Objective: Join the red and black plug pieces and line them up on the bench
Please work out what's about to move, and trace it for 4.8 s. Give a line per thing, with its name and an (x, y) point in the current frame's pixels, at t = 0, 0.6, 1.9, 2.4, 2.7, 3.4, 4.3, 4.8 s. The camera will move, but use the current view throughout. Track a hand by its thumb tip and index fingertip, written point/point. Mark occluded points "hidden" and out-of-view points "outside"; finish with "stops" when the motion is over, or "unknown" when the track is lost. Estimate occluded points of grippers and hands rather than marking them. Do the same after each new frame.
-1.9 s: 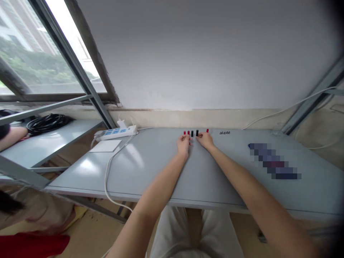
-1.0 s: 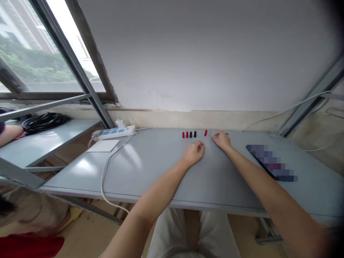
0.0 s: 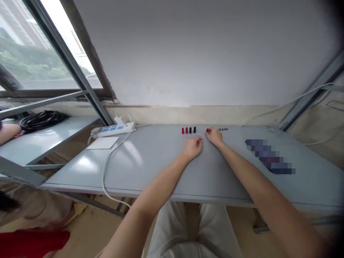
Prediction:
red plug piece: (207, 130) (203, 139) (201, 136) (201, 136) (201, 137) (202, 133) (198, 130) (199, 130)
clear plastic cap: hidden hidden (207, 137) (206, 137) (205, 136) (201, 136) (198, 134) hidden
left hand: (201, 142)/(203, 142) (199, 142)/(202, 136) (199, 137)/(199, 136) (198, 137)/(198, 136) (198, 139)/(198, 138) (199, 144)/(201, 145) (200, 146)/(201, 142) (200, 146)/(201, 142)
right hand: (206, 132)/(207, 132) (202, 140)/(202, 141) (207, 139)/(205, 138) (206, 138)/(204, 137) (206, 138)/(203, 135) (201, 137)/(201, 137) (198, 135)/(199, 134) (203, 141)/(201, 138)

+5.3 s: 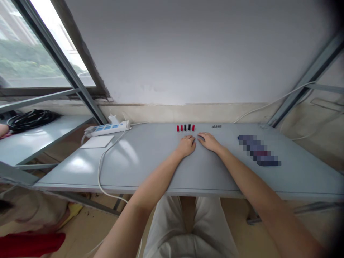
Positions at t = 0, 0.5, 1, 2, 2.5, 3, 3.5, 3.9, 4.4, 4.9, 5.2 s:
red plug piece: (193, 128) (193, 128) (193, 128) (196, 131) (196, 135) (195, 139) (192, 139) (191, 136) (195, 141) (195, 142) (194, 135)
clear plastic cap: hidden hidden hidden (196, 134) (198, 138) (198, 140) (198, 142) (201, 141) hidden hidden hidden
left hand: (195, 143)/(196, 139) (195, 143)/(196, 139) (195, 143)/(196, 140) (190, 137)/(191, 130) (193, 135)/(194, 131) (193, 139)/(194, 139) (190, 137)/(191, 137) (188, 135)/(189, 135) (195, 142)/(195, 142) (193, 140)/(194, 141) (192, 140)/(192, 137)
right hand: (198, 139)/(196, 135) (198, 139)/(196, 135) (195, 134)/(197, 131) (195, 135)/(196, 135) (198, 138)/(199, 139) (199, 140)/(198, 141) (198, 142)/(199, 142) (200, 141)/(201, 141) (196, 144)/(194, 143) (195, 144)/(194, 145) (194, 137)/(195, 138)

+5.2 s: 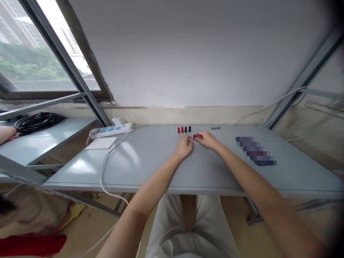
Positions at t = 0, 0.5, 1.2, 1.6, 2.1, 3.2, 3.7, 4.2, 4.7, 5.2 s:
red plug piece: (195, 137) (199, 128) stops
black plug piece: (190, 129) (190, 129) (190, 129) (190, 129) (190, 129) (190, 129) (190, 139) (193, 142) stops
left hand: (192, 141)/(192, 138) (193, 146)/(195, 146) (194, 147)/(195, 147) (194, 147)/(196, 147) (193, 146)/(194, 147) (188, 143)/(190, 144) (189, 140)/(189, 138) (190, 140)/(192, 142) (191, 141)/(191, 142) (194, 141)/(195, 144)
right hand: (195, 138)/(195, 139) (199, 130)/(200, 130) (198, 129)/(199, 130) (201, 130)/(200, 131) (202, 132)/(204, 133) (190, 134)/(190, 133) (191, 141)/(190, 141) (197, 144)/(196, 143) (197, 144)/(195, 143) (195, 147)/(196, 147)

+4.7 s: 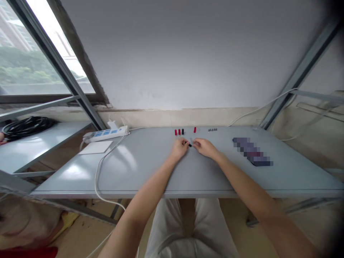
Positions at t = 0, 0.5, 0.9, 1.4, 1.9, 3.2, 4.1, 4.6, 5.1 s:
black plug piece: (190, 145) (192, 145) (193, 144) (192, 141) (200, 132) (194, 132) stops
black plug piece: (183, 132) (183, 132) (183, 132) (183, 132) (183, 132) (183, 132) (183, 132) (183, 131) (192, 136)
clear plastic cap: (192, 141) hidden hidden hidden hidden hidden (200, 132) stops
left hand: (189, 143)/(188, 144) (192, 143)/(192, 146) (193, 143)/(193, 143) (192, 144)/(193, 140) (193, 149)/(194, 147) (195, 151)/(194, 151) (191, 144)/(187, 133) (185, 138)/(182, 127) (187, 135)/(190, 134)
right hand: (194, 146)/(193, 145) (192, 149)/(193, 149) (192, 149)/(193, 150) (193, 144)/(194, 145) (199, 135)/(201, 135) (196, 135)/(198, 135) (199, 135)/(199, 135) (198, 139)/(199, 141) (197, 136)/(197, 140)

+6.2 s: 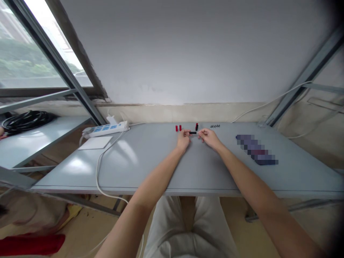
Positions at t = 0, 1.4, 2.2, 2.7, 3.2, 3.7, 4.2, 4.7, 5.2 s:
red plug piece: (180, 128) (180, 128) (180, 128) (180, 128) (180, 128) (180, 128) (184, 130) (189, 133) (187, 134)
left hand: (188, 133)/(191, 131) (194, 134)/(193, 134) (197, 136)/(197, 136) (196, 132)/(196, 131) (197, 133)/(196, 133) (192, 136)/(187, 126) (183, 133)/(181, 126) (186, 133)/(189, 131) (184, 134)/(186, 132)
right hand: (197, 132)/(199, 135) (203, 140)/(201, 138) (201, 134)/(202, 134) (201, 133)/(203, 134) (200, 133)/(202, 133) (201, 133)/(201, 133) (203, 134)/(205, 136) (193, 130)/(192, 136) (191, 135)/(190, 134)

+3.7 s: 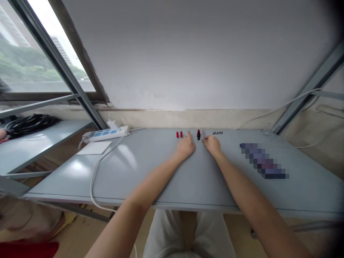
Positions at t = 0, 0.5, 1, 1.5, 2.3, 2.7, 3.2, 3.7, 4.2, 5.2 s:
red plug piece: (181, 134) (186, 137) (190, 140) (189, 141) (191, 143) (192, 144) (198, 143) (198, 138) stops
clear plastic cap: hidden hidden (195, 140) (193, 141) (206, 143) stops
left hand: (193, 143)/(189, 132) (185, 140)/(182, 132) (187, 140)/(190, 138) (185, 141)/(188, 139) (190, 143)/(190, 142) (191, 145)/(191, 144) (198, 143)/(198, 142) (200, 142)/(199, 142) (199, 141)/(197, 141) (191, 136)/(190, 128)
right hand: (203, 140)/(204, 140) (205, 141)/(207, 143) (194, 137)/(194, 143) (193, 142)/(191, 141) (207, 144)/(207, 143) (205, 144)/(206, 144) stops

